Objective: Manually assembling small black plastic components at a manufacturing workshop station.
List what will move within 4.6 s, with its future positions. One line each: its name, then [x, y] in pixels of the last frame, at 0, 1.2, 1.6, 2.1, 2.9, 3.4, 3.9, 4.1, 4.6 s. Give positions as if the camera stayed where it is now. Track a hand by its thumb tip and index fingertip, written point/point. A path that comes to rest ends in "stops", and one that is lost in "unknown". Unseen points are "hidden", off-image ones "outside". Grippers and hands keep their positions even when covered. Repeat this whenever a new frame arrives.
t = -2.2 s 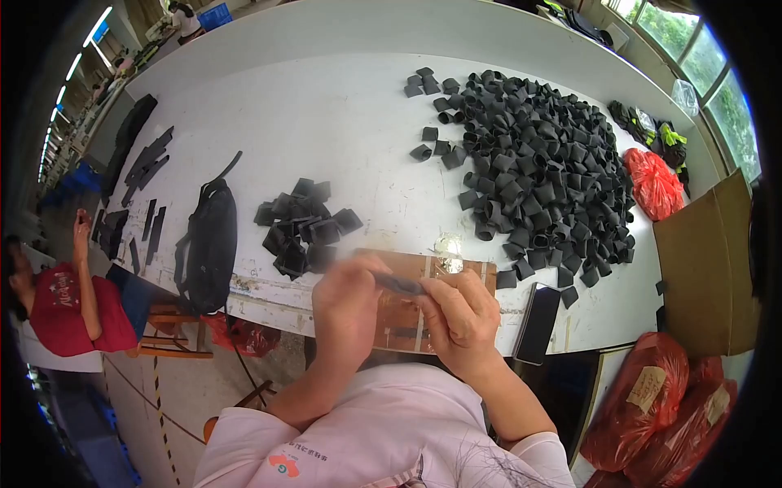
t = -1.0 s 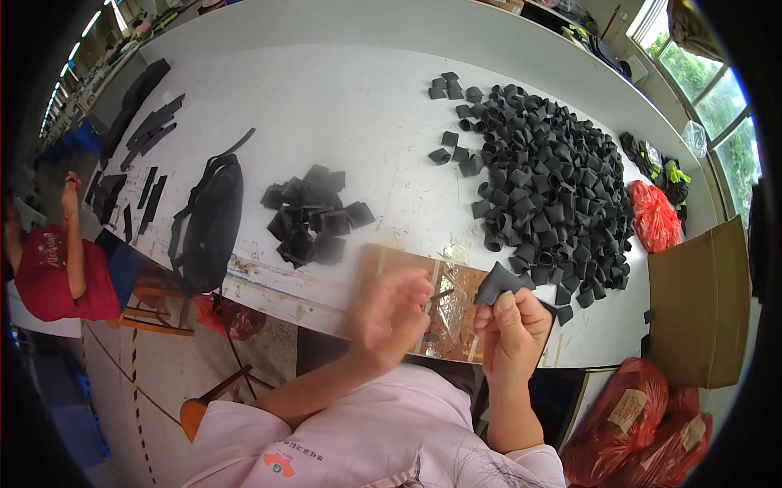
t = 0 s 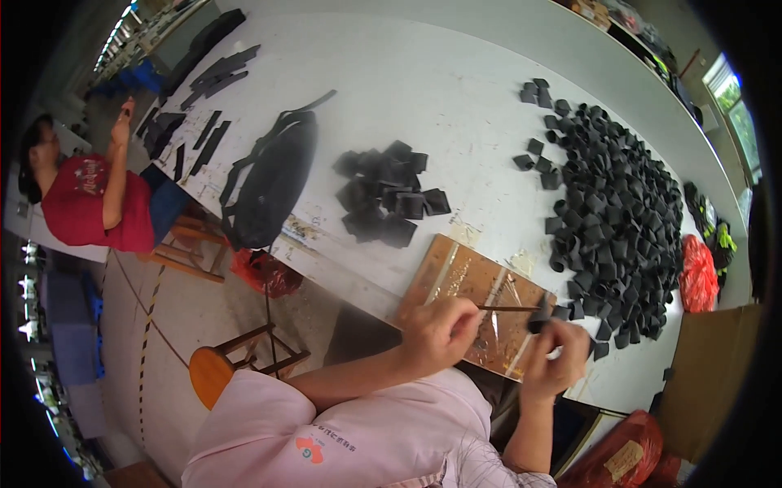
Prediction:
black fabric sleeve loop: [397, 232] [379, 244] [450, 314] [467, 322] [497, 338] [509, 308] [518, 311] [521, 319] [510, 310]
left hand: [471, 312]/[469, 311] [374, 244]/[372, 247] [445, 318]/[440, 328] [462, 339]/[457, 342] [480, 326]/[486, 304] [495, 287]/[510, 277] [503, 300]/[510, 259] [517, 317]/[527, 305] [489, 300]/[494, 295]
right hand: [549, 329]/[554, 323] [446, 328]/[447, 327] [451, 329]/[462, 319] [470, 342]/[475, 336] [512, 332]/[501, 345] [534, 290]/[513, 298] [525, 297]/[527, 296] [501, 328]/[528, 301] [510, 316]/[518, 308]

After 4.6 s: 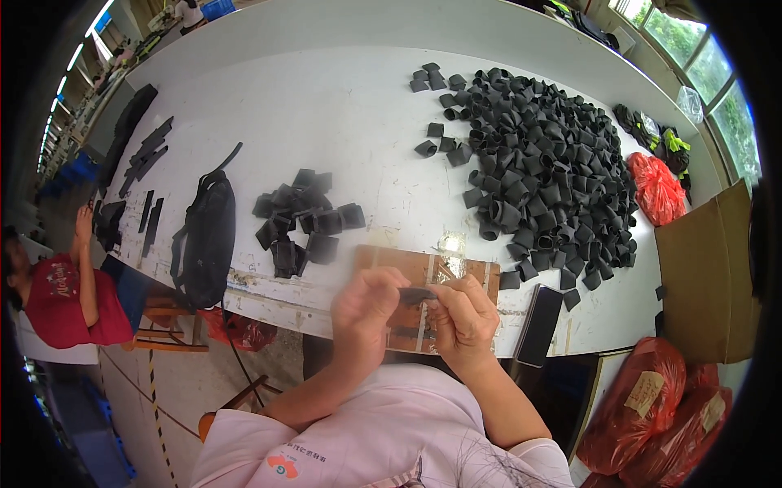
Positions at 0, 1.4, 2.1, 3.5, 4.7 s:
black fabric sleeve loop: hidden [390, 321] [402, 331] [424, 300] [420, 295]
left hand: [394, 292]/[399, 286] [373, 317]/[374, 303] [384, 330]/[385, 327] [409, 298]/[412, 283] [395, 293]/[395, 293]
right hand: [431, 301]/[434, 291] [402, 307]/[393, 310] [407, 317]/[405, 328] [437, 279]/[432, 296] [443, 301]/[434, 285]

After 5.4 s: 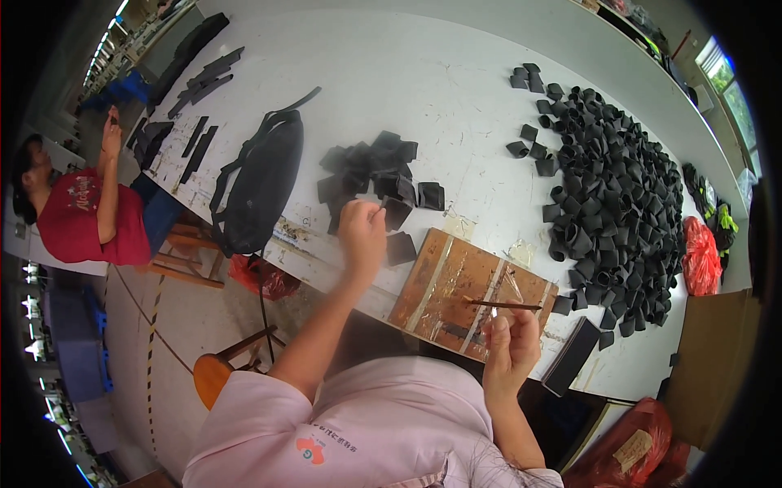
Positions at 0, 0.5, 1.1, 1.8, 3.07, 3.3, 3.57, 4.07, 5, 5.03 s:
black fabric sleeve loop: [381, 220] [479, 334] [486, 303] [513, 323] [503, 303] [495, 303] [498, 309] [588, 246] [520, 277] [520, 277]
black fabric sleeve loop: [400, 249] [400, 249] [400, 249] [400, 249] [400, 249] [400, 249] [400, 249] [400, 249] [472, 346] [472, 347]
left hand: [382, 211]/[376, 210] [462, 325]/[471, 316] [474, 314]/[476, 315] [499, 319]/[527, 290] [488, 291]/[489, 286] [481, 296]/[479, 291] [486, 306]/[486, 303] [436, 260]/[430, 244] [456, 326]/[462, 322] [457, 331]/[463, 327]
right hand: [500, 319]/[500, 312] [494, 323]/[483, 313] [485, 324]/[490, 316] [545, 299]/[527, 310] [517, 318]/[533, 299] [508, 317]/[522, 299] [510, 313]/[518, 307] [605, 268]/[581, 277] [468, 345]/[465, 340] [468, 347]/[464, 342]

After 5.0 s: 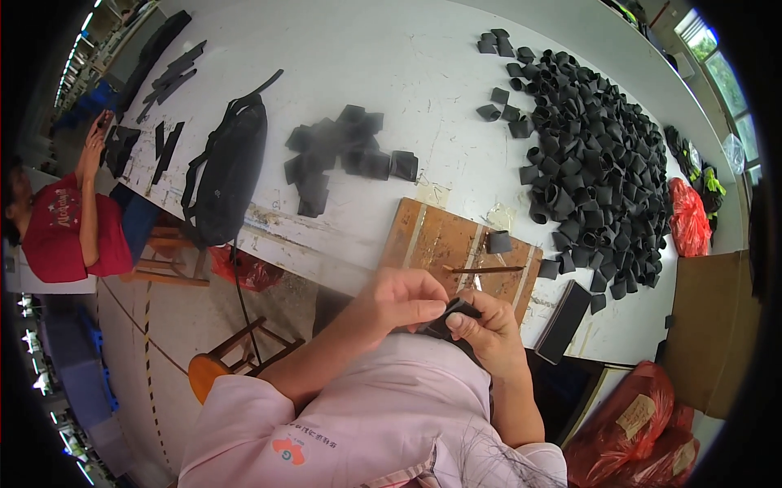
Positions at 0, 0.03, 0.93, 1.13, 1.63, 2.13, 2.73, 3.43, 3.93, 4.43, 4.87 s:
black fabric sleeve loop: [499, 242] [499, 242] [499, 242] [499, 242] [499, 242] [499, 242] [499, 242] [475, 238] hidden hidden hidden
black fabric sleeve loop: [452, 317] [453, 319] [470, 296] [475, 301] [486, 285] [497, 275] [485, 263] hidden hidden hidden hidden
black fabric sleeve loop: [404, 166] [404, 166] [404, 166] [404, 166] [404, 166] [404, 166] [404, 166] [403, 166] [411, 202] [464, 305] [466, 293]
left hand: [433, 298]/[439, 292] [435, 303]/[441, 298] [458, 303]/[459, 285] [452, 291]/[456, 275] [467, 275]/[482, 245] [491, 270]/[495, 260] [475, 267]/[482, 260] [404, 174]/[391, 162] [403, 216]/[409, 207] [444, 305]/[443, 288] [456, 298]/[454, 296]
right hand: [449, 316]/[446, 312] [449, 319]/[445, 314] [478, 306]/[477, 297] [487, 310]/[481, 313] [505, 260]/[498, 277] [473, 294]/[505, 261] [497, 284]/[503, 270] [485, 241]/[483, 251] [551, 196]/[549, 196] [476, 291]/[469, 292] [462, 302]/[470, 295]

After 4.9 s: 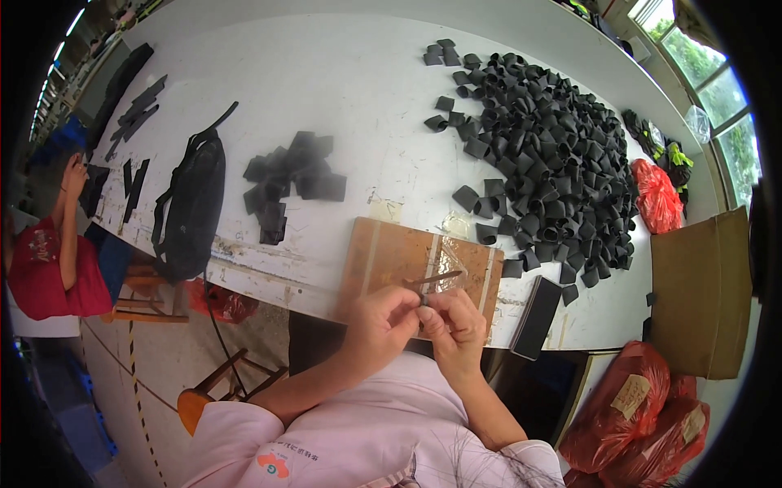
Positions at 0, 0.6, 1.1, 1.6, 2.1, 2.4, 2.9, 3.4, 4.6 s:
black fabric sleeve loop: [424, 301] [426, 287] [426, 288] [423, 309] [449, 279] [444, 282] [453, 282] hidden [440, 263]
left hand: [416, 308]/[413, 306] [409, 290]/[408, 278] [418, 293]/[415, 290] [410, 310]/[409, 294] [414, 275]/[433, 253] [421, 277]/[423, 257] [441, 278]/[443, 260] [451, 280]/[456, 267] [388, 243]/[397, 246]
right hand: [422, 311]/[430, 303] [430, 300]/[428, 302] [427, 300]/[434, 289] [433, 308]/[431, 307] [468, 252]/[456, 273] [455, 258]/[443, 274] [424, 301]/[457, 263] [453, 282]/[455, 264] [444, 286]/[458, 261]

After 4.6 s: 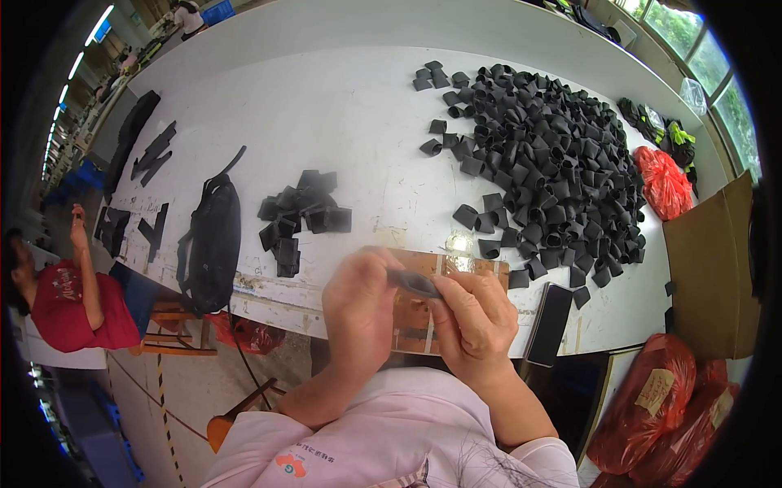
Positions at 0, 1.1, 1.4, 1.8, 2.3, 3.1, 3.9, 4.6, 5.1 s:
black fabric sleeve loop: [414, 283] [444, 292] [449, 290] [450, 286] [468, 289] [465, 316] hidden hidden hidden
black fabric sleeve loop: [338, 220] [338, 220] [338, 220] [338, 220] [338, 220] [338, 220] [356, 230] [425, 323] [429, 320]
left hand: [375, 269]/[385, 271] [438, 297]/[449, 288] [441, 293]/[449, 286] [439, 294]/[438, 290] [453, 314]/[444, 292] [423, 311]/[421, 294] [345, 233]/[345, 228] [395, 325]/[412, 317] [420, 327]/[418, 327]
right hand: [435, 303]/[442, 279] [446, 300]/[447, 290] [455, 296]/[454, 290] [455, 293]/[459, 280] [483, 297]/[469, 318] [484, 294]/[478, 305] [472, 296]/[469, 301] [441, 313]/[435, 321] [433, 325]/[441, 315]

